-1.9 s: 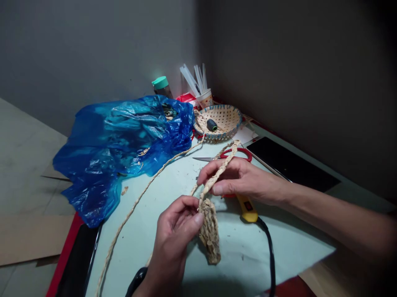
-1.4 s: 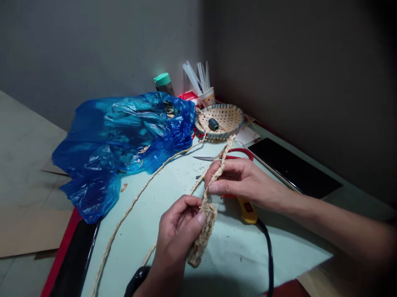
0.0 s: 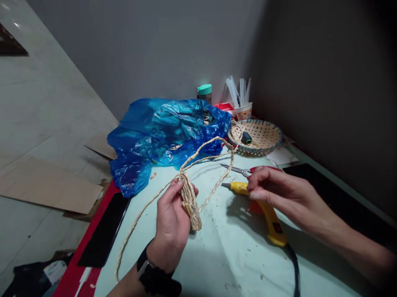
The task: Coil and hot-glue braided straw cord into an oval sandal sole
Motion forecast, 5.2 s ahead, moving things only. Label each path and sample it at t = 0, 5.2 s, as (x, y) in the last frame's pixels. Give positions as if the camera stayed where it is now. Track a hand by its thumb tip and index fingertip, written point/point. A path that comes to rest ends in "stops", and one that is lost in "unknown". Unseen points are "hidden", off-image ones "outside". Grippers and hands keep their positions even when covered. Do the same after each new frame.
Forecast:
coiled braided straw sole with trailing cord: (190, 202) (213, 209)
left hand: (183, 180)/(183, 183) (214, 190)/(212, 191)

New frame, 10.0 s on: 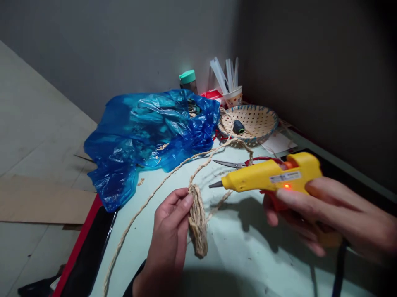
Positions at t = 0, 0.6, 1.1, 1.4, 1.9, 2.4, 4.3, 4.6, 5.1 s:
coiled braided straw sole with trailing cord: (197, 220) (184, 214) (201, 223) (204, 220) (197, 224) (195, 227) (196, 227) (196, 228) (192, 225)
yellow hot glue gun: (282, 178) (266, 217) (285, 221) stops
left hand: (194, 194)/(192, 193) (178, 188)/(175, 180) (204, 204)/(201, 202) (204, 204)/(200, 201) (212, 209)/(198, 206) (207, 206)/(197, 205) (201, 200)/(193, 202) (201, 200)/(194, 204) (189, 201)/(186, 203)
right hand: (272, 190)/(272, 222) (269, 206)/(287, 227) (230, 182)/(216, 184) (244, 185)/(229, 192) (245, 198)/(234, 208) (242, 211)/(228, 218) unknown

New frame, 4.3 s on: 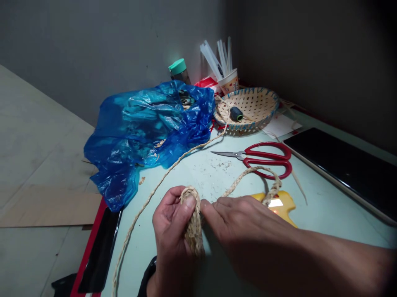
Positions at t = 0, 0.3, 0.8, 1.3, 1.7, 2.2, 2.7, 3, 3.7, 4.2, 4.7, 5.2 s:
coiled braided straw sole with trailing cord: (193, 221) (194, 222) (190, 220) (191, 206) (198, 203) (200, 201) (194, 196) (190, 210) (196, 214) (199, 216) stops
left hand: (196, 194)/(190, 196) (196, 194)/(191, 198) (185, 195)/(182, 198) (163, 187)/(175, 187) (169, 178)/(173, 184) (164, 179)/(172, 207) (201, 189)/(204, 181) (195, 191)/(203, 185) (211, 207)/(220, 203) (210, 209)/(220, 217) (210, 199)/(217, 207) (217, 205)/(224, 199)

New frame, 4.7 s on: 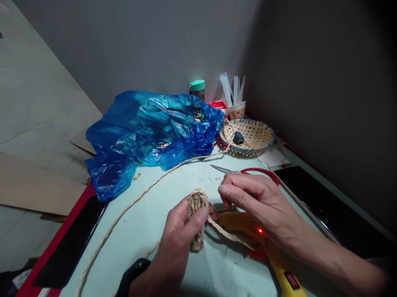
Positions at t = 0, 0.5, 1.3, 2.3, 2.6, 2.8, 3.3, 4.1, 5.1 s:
coiled braided straw sole with trailing cord: (198, 216) (198, 217) (223, 219) (199, 210) (197, 210) (196, 206) (198, 200) (195, 202) (194, 193)
left hand: (209, 205)/(213, 214) (214, 211)/(220, 208) (189, 191)/(192, 195) (184, 185)/(181, 172) (175, 181)/(180, 179) (172, 182)/(175, 182) (173, 183)/(172, 183) (182, 187)/(177, 187) (194, 194)/(197, 188)
right hand: (216, 185)/(235, 214) (202, 205)/(189, 206) (219, 179)/(212, 189) (216, 133)/(217, 155) (260, 140)/(265, 164) (266, 137)/(282, 167) (271, 174)/(248, 174) (235, 203)/(225, 201) (232, 208)/(210, 201)

